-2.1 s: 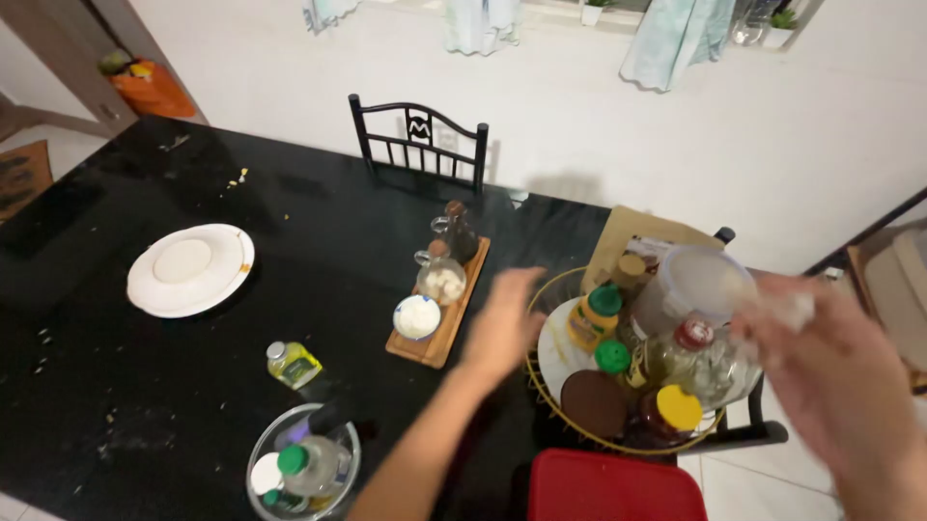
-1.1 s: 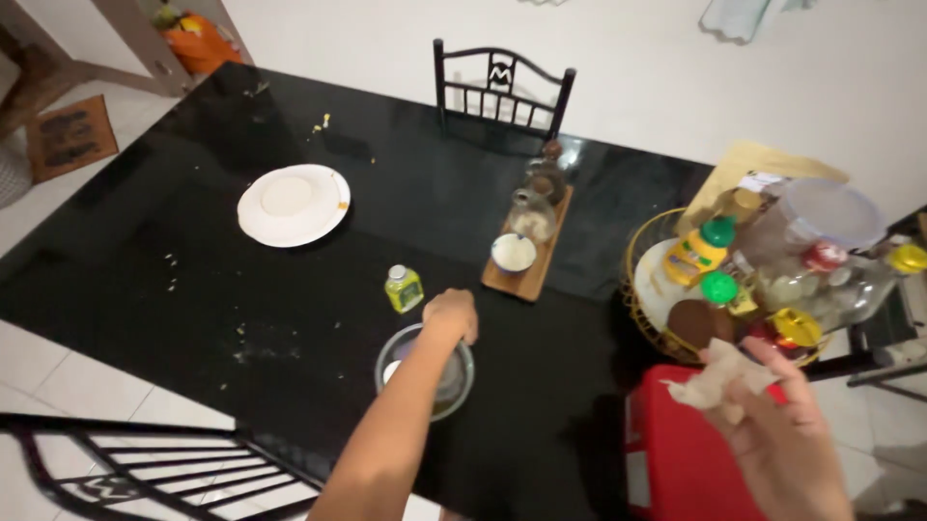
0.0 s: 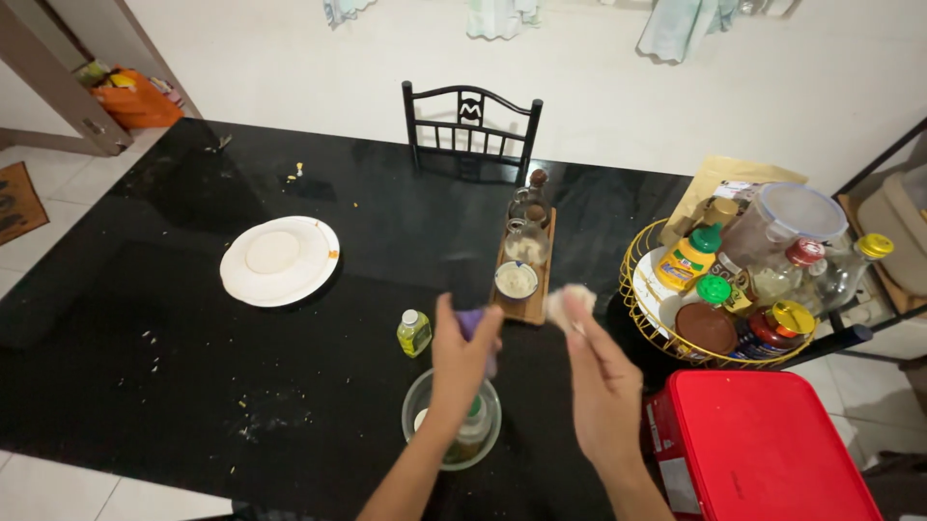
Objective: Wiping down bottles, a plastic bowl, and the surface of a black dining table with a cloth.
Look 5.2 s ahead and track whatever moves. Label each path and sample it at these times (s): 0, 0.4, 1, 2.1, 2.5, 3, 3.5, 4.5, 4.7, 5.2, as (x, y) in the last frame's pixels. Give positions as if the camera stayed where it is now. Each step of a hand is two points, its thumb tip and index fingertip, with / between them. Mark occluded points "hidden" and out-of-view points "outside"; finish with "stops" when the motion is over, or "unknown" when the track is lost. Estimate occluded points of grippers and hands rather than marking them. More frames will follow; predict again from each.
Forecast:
crumpled white tissue: (569, 305) (520, 308) (483, 317) hidden hidden (486, 400) (502, 380) (621, 353) (624, 357) (641, 388)
purple bottle with black cap: (472, 327) (517, 364) (486, 352) (444, 315) (489, 360) (407, 344) (411, 350) (502, 338) (518, 336) (518, 336)
clear water bottle with green cap: (474, 417) hidden hidden hidden hidden (459, 400) (468, 394) (583, 358) stops
left hand: (496, 312)/(465, 293) (545, 395)/(539, 347) (518, 373)/(510, 335) (450, 327)/(431, 305) (502, 367)/(473, 326) (417, 349)/(391, 308) (419, 346)/(388, 313) (523, 344)/(524, 306) (512, 348)/(506, 292) (447, 473)/(457, 433)
right hand: (572, 338)/(570, 302) (548, 313)/(518, 294) (504, 351)/(468, 322) (474, 337)/(455, 304) (464, 374)/(454, 347) (463, 419)/(463, 368) (478, 385)/(487, 364) (595, 351)/(611, 339) (598, 357)/(620, 331) (657, 376)/(654, 360)

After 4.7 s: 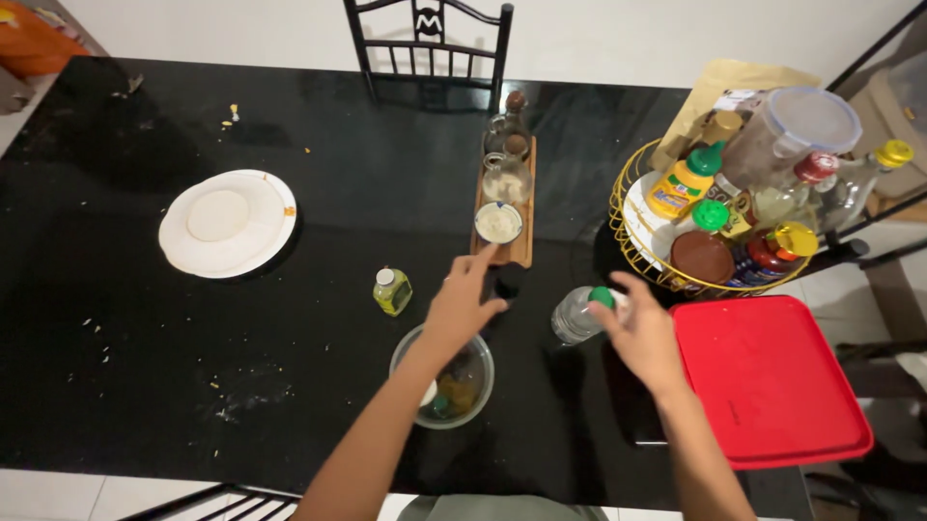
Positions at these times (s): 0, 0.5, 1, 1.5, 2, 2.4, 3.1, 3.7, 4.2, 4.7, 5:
crumpled white tissue: (621, 305) (642, 338) (638, 355) (602, 357) (586, 359) (607, 314) (633, 262) (634, 276) (637, 356) (681, 381) (684, 380)
small green-capped bottle: (440, 404) (445, 407) (366, 335) (348, 350) stops
white-capped pill bottle: (427, 392) (430, 381) (394, 375) (360, 369) (326, 363) stops
small yellow oil bottle with white cap: (391, 291) (391, 291) (391, 291) (391, 291) (400, 285) (481, 280) (618, 345) (612, 288) (670, 274) (650, 153) (649, 167)
left hand: (503, 306)/(492, 247) (446, 438)/(452, 396) (379, 348)/(375, 323) (364, 367)/(341, 327) (410, 297)/(374, 272) (469, 278)/(464, 264) (595, 280)/(650, 344) (587, 273)/(590, 266) (690, 285)/(666, 248) (644, 164)/(644, 131) (638, 176)/(647, 146)
right hand: (594, 307)/(616, 278) (659, 325)/(654, 307) (666, 346)/(652, 331) (619, 370)/(617, 338) (608, 367)/(602, 351) (643, 338)/(630, 315) (675, 271)/(639, 262) (649, 299)/(622, 281) (650, 311)/(616, 323) (713, 352)/(679, 363) (715, 357)/(683, 365)

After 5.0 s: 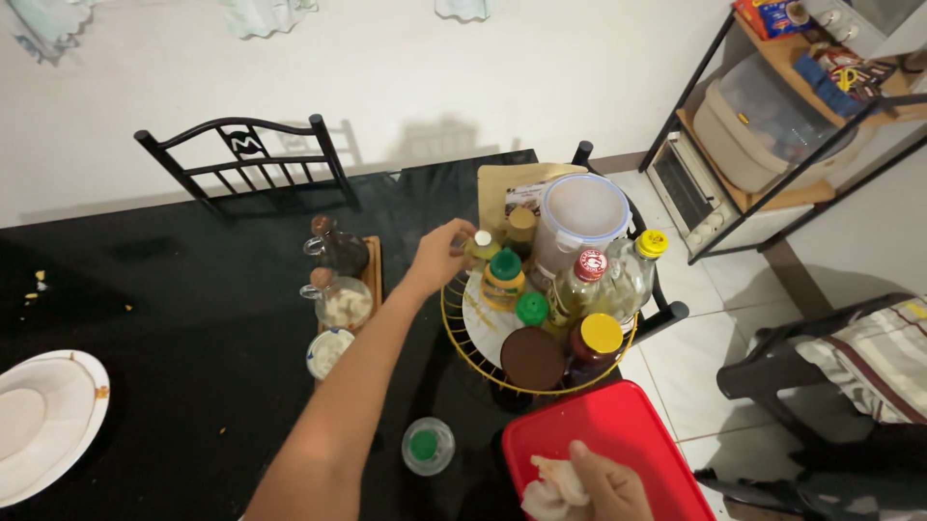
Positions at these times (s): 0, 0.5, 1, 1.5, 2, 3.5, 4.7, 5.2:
crumpled white tissue: (555, 489) (557, 473) (576, 453) (587, 433) (582, 415) (482, 327) (420, 487) outside
left hand: (474, 261)/(473, 231) (490, 300)/(476, 268) (485, 258)/(470, 229) (493, 251)/(470, 219) (496, 262)/(471, 234) (455, 344)/(456, 322) outside outside/(261, 520)
right hand: (581, 452)/(552, 469) (590, 438)/(560, 457) (624, 434)/(579, 426) (638, 428)/(597, 414) (619, 429)/(591, 413) (495, 335)/(515, 278) (425, 500)/(442, 438) outside/(484, 511)

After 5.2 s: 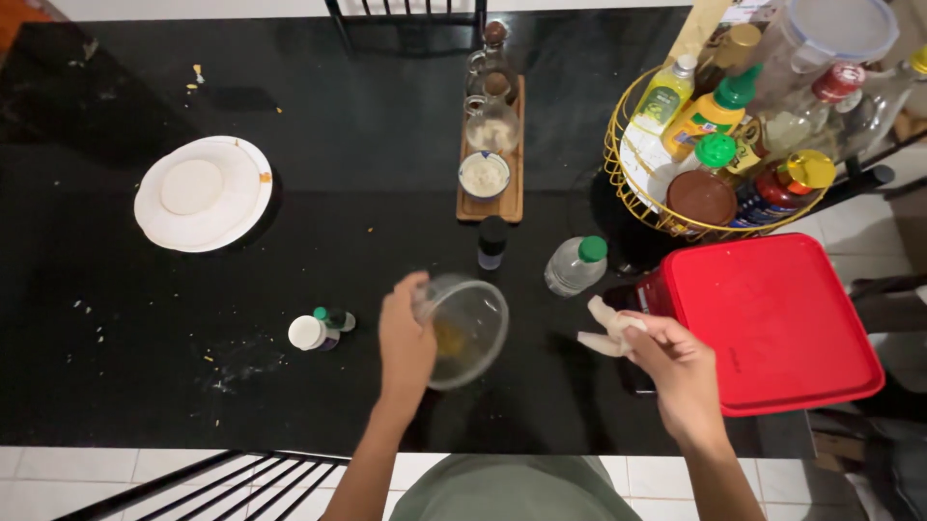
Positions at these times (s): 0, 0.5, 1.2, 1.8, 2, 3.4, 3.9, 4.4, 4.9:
crumpled white tissue: (611, 329) (614, 339) (610, 337) (500, 246) (457, 206) (432, 224) (422, 274) (412, 323) (363, 302)
clear plastic bowl: (456, 331) (371, 230) (346, 184) (415, 238) (464, 261) (447, 262) (421, 240) (380, 256) (405, 278)
brown scrap of wrapper: (448, 340) (372, 305) (269, 257) stops
left hand: (437, 306)/(423, 284) (328, 240)/(356, 206) (347, 204)/(369, 183) (353, 227)/(344, 202) (406, 247)/(387, 214) (401, 247)/(384, 212) (407, 255)/(367, 207) (317, 254)/(304, 224) (323, 276)/(340, 242)
right hand: (632, 330)/(623, 319) (634, 341)/(625, 328) (618, 344)/(613, 327) (524, 289)/(514, 251) (455, 252)/(465, 194) (421, 285)/(408, 259) (422, 279)/(410, 266) (438, 314)/(432, 312) (415, 330)/(382, 305)

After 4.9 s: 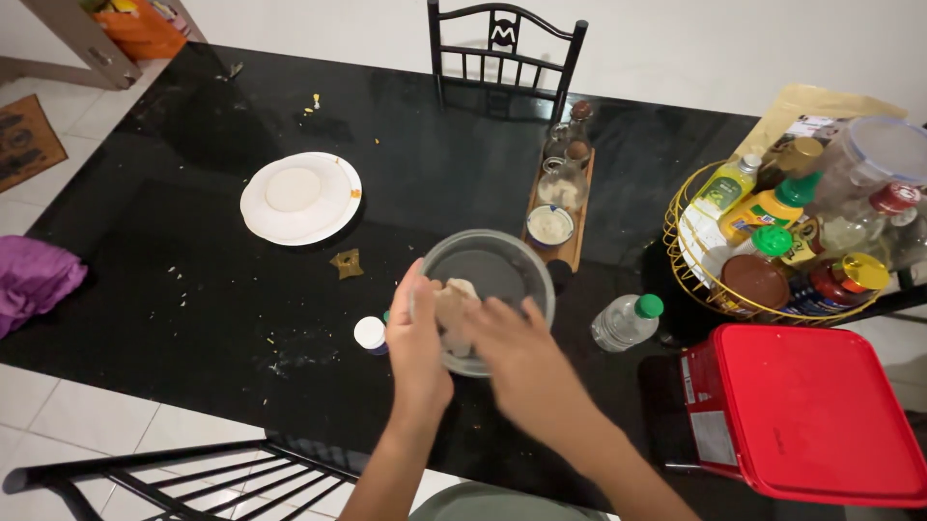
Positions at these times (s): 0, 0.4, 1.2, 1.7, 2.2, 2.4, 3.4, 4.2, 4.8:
crumpled white tissue: (455, 310) (498, 287) (514, 290) (504, 299) (490, 303) (510, 293) (496, 308) (548, 315) (561, 315)
clear plastic bowl: (484, 301) (484, 324) (489, 289) (487, 283) (521, 284) (502, 297) (501, 319) (520, 347) (509, 330)
left hand: (420, 283)/(435, 258) (446, 305)/(439, 280) (461, 278)/(453, 242) (462, 272)/(453, 236) (508, 285)/(473, 213) (492, 310)/(453, 257) (461, 280)/(500, 280) (512, 401)/(482, 269) (533, 398)/(470, 263)
right hand: (495, 344)/(471, 316) (506, 330)/(486, 285) (515, 349)/(509, 307) (520, 360)/(501, 308) (485, 347)/(484, 325) (528, 316)/(515, 292) (547, 337)/(503, 293) (615, 292)/(559, 294) (581, 306)/(591, 286)

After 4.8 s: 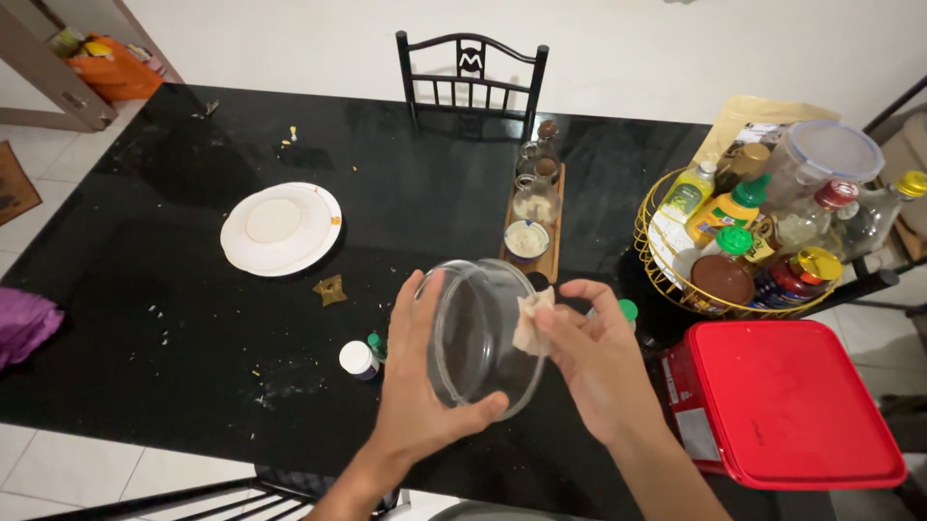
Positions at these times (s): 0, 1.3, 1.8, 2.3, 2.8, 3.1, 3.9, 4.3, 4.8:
crumpled white tissue: (533, 321) (519, 381) (449, 329) (499, 301) (514, 344) (497, 372) (528, 302) (519, 304) (535, 309)
clear plastic bowl: (481, 339) (464, 363) (486, 397) (488, 380) (480, 364) (485, 359) (470, 340) (482, 348) (490, 341)
left hand: (508, 403)/(440, 277) (392, 314)/(470, 326) (429, 331)/(493, 343) (437, 330)/(488, 337) (453, 335)/(475, 320) (465, 346)/(480, 301) (396, 315)/(462, 286) (437, 334)/(468, 289) (422, 316)/(474, 291)
right hand: (551, 311)/(560, 292) (555, 388)/(536, 372) (493, 370)/(454, 322) (511, 310)/(503, 290) (514, 328)/(502, 331) (513, 350)/(493, 363) (567, 291)/(526, 274) (517, 312)/(529, 299) (548, 292)/(544, 288)

